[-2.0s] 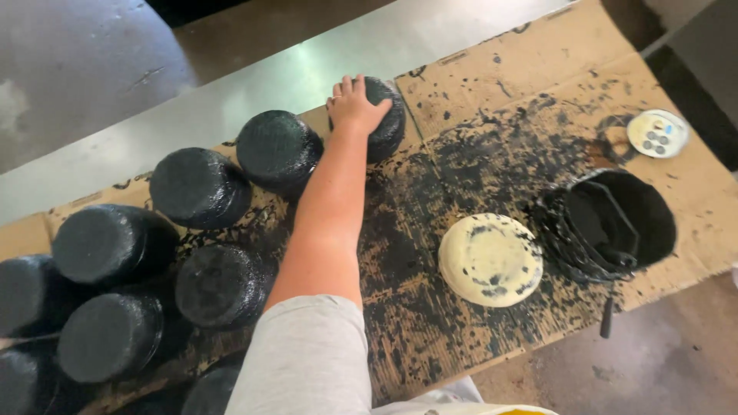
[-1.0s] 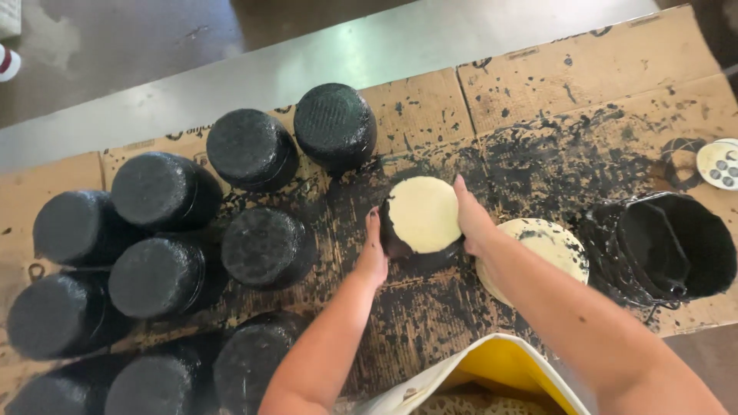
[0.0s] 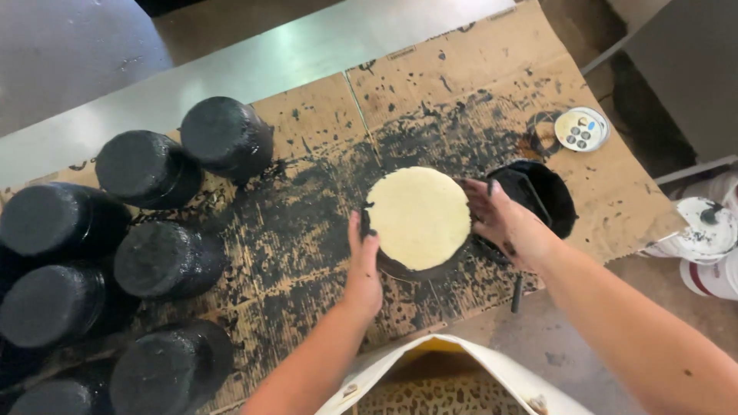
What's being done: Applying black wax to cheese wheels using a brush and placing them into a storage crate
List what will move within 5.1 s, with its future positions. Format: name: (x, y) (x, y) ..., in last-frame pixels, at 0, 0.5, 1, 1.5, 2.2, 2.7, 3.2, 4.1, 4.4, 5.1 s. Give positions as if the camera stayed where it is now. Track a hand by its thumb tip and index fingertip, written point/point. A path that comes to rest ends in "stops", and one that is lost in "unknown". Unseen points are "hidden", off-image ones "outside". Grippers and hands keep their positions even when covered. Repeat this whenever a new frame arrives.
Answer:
small wax paint roller: (518, 282) (520, 261) (573, 249) (540, 219) (553, 206) (575, 217) (580, 214) (441, 184) (482, 214) (416, 228)
left hand: (375, 234)/(357, 213) (359, 246)/(341, 232) outside/(440, 342) outside/(456, 361) (424, 369)/(422, 343) (400, 342)/(395, 322) outside (316, 411)/(345, 384) (281, 411)/(310, 384) (276, 390)/(302, 368)
right hand: (490, 187)/(467, 184) (509, 279)/(523, 276) (580, 264)/(577, 259) (547, 223)/(548, 226) (558, 223)/(555, 226) (583, 235)/(580, 235) (592, 231)/(586, 234) (477, 194)/(470, 189) (521, 217)/(518, 223) (461, 248)/(457, 247)

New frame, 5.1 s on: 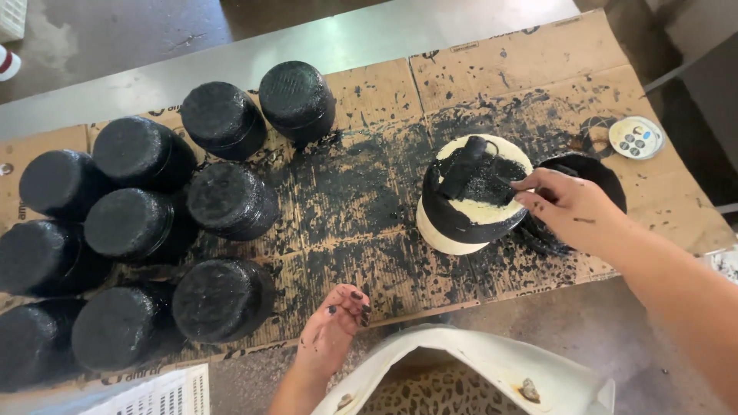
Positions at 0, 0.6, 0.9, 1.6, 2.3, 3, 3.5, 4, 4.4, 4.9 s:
small wax paint roller: (490, 171) (517, 212) (493, 210) (533, 226) (478, 191) (454, 136) (468, 123) (554, 143) (511, 130) (456, 137)
left hand: (333, 310)/(355, 298) (318, 304)/(342, 291) (320, 301)/(342, 292) (307, 306)/(331, 294) (313, 307)/(335, 293) (337, 298)/(354, 282) (361, 301)/(371, 289) (357, 314)/(364, 303) (382, 296)/(391, 284) (371, 306)/(379, 292)
right hand: (526, 200)/(519, 202) (556, 259)/(545, 227) (582, 262)/(526, 247) (558, 268)/(556, 252) (510, 216)/(509, 210) (483, 135)/(479, 137) (502, 115)/(495, 117) (597, 151)/(582, 154) (547, 136)/(537, 133) (492, 141)/(485, 142)

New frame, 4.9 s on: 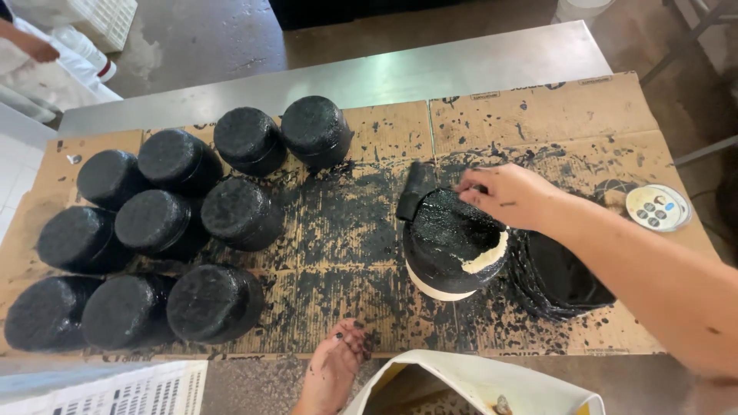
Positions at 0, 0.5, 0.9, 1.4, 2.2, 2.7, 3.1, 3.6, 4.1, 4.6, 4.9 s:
small wax paint roller: (436, 187) (500, 184) (539, 246) (521, 219) (501, 262) (515, 268) (464, 231) (449, 261) (440, 270) (450, 272) (511, 289)
left hand: (337, 335)/(351, 323) (337, 319)/(350, 310) (358, 282)/(370, 267) (372, 201)/(394, 203) (377, 213)/(387, 203) (340, 337)/(295, 274) (333, 356)/(307, 305) (341, 336)/(311, 298) (341, 337)/(320, 298) (338, 341)/(321, 299) (336, 342)/(318, 301)
right hand: (468, 195)/(466, 195) (531, 201)/(530, 201) (569, 266)/(558, 264) (549, 246)/(541, 246) (524, 311)/(517, 289) (550, 314)/(538, 291) (500, 260)/(487, 238) (511, 306)/(479, 268) (492, 316)/(462, 288) (491, 310)/(473, 292) (541, 321)/(543, 329)

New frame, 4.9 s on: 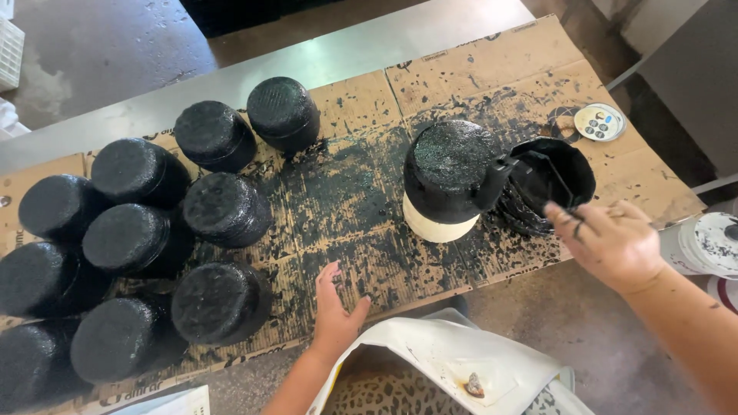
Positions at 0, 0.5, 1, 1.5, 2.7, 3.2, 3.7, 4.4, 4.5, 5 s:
small wax paint roller: (519, 194) (530, 190) (530, 125) (481, 126) (492, 128) (476, 164) (516, 183) (564, 166) (565, 172) (528, 171)
left hand: (366, 295)/(338, 264) (384, 279)/(359, 251) (428, 241)/(403, 218) (398, 214)/(390, 210) (367, 223)/(373, 217) (360, 282)/(365, 271) (363, 281)/(371, 272) (380, 269)/(384, 261) (381, 271)/(387, 264) (397, 275)/(401, 266)
right hand: (551, 213)/(555, 218) (557, 219)/(551, 211) (547, 147)/(548, 139) (489, 150)/(487, 142) (513, 147)/(507, 145) (512, 184)/(498, 166) (550, 194)/(552, 192) (583, 195)/(582, 189) (582, 197)/(584, 204) (548, 183)/(546, 176)

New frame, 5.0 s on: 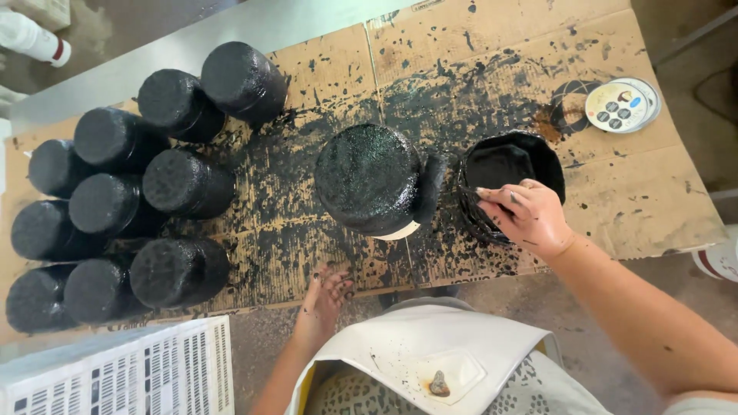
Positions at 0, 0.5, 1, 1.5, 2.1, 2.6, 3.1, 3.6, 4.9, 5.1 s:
small wax paint roller: (454, 190) (460, 201) (506, 180) (466, 176) (548, 182) (538, 231) (531, 243) stops
round printed cheese label: (617, 106) (617, 106) (617, 106) (617, 106) (617, 106) (617, 106) (617, 106) (624, 107) (630, 110) (630, 116)
left hand: (314, 278)/(332, 264) (320, 283)/(334, 268) (324, 285)/(338, 269) (336, 281)/(347, 266) (338, 280)/(345, 267) (323, 282)/(323, 279) (330, 285)/(326, 281) (319, 303)/(332, 300) (310, 304)/(309, 299) (311, 304)/(311, 297)
right hand: (483, 203)/(480, 196) (480, 229)/(480, 219) (515, 217)/(516, 204) (484, 205)/(478, 202) (560, 209)/(561, 200) (547, 257)/(549, 248) (596, 176)/(607, 173) (606, 125)/(612, 123) (612, 136)/(622, 133) (635, 116)/(645, 117)

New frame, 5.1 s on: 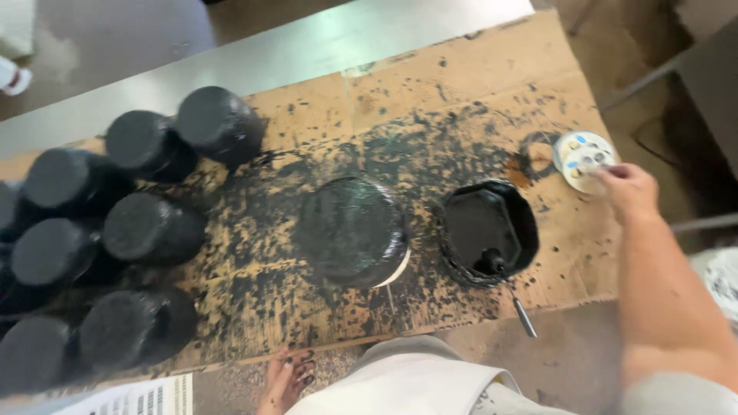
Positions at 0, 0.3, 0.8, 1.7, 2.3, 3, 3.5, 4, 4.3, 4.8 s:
black waxed cheese wheel: (352, 232) (352, 232) (352, 232) (352, 232) (363, 232) (228, 258) outside outside outside outside
round printed cheese label: (589, 167) (459, 142) (337, 224) (337, 227) (355, 220) (213, 256) outside outside outside outside
left hand: (287, 360)/(286, 351) (290, 358)/(292, 343) (271, 369)/(277, 354) (232, 344)/(249, 323) (273, 219)/(314, 218) (156, 295)/(180, 268) outside outside outside outside
right hand: (594, 168)/(602, 168) (497, 171)/(482, 166) (358, 261)/(349, 252) (351, 218)/(340, 194) (420, 231)/(409, 223) unknown

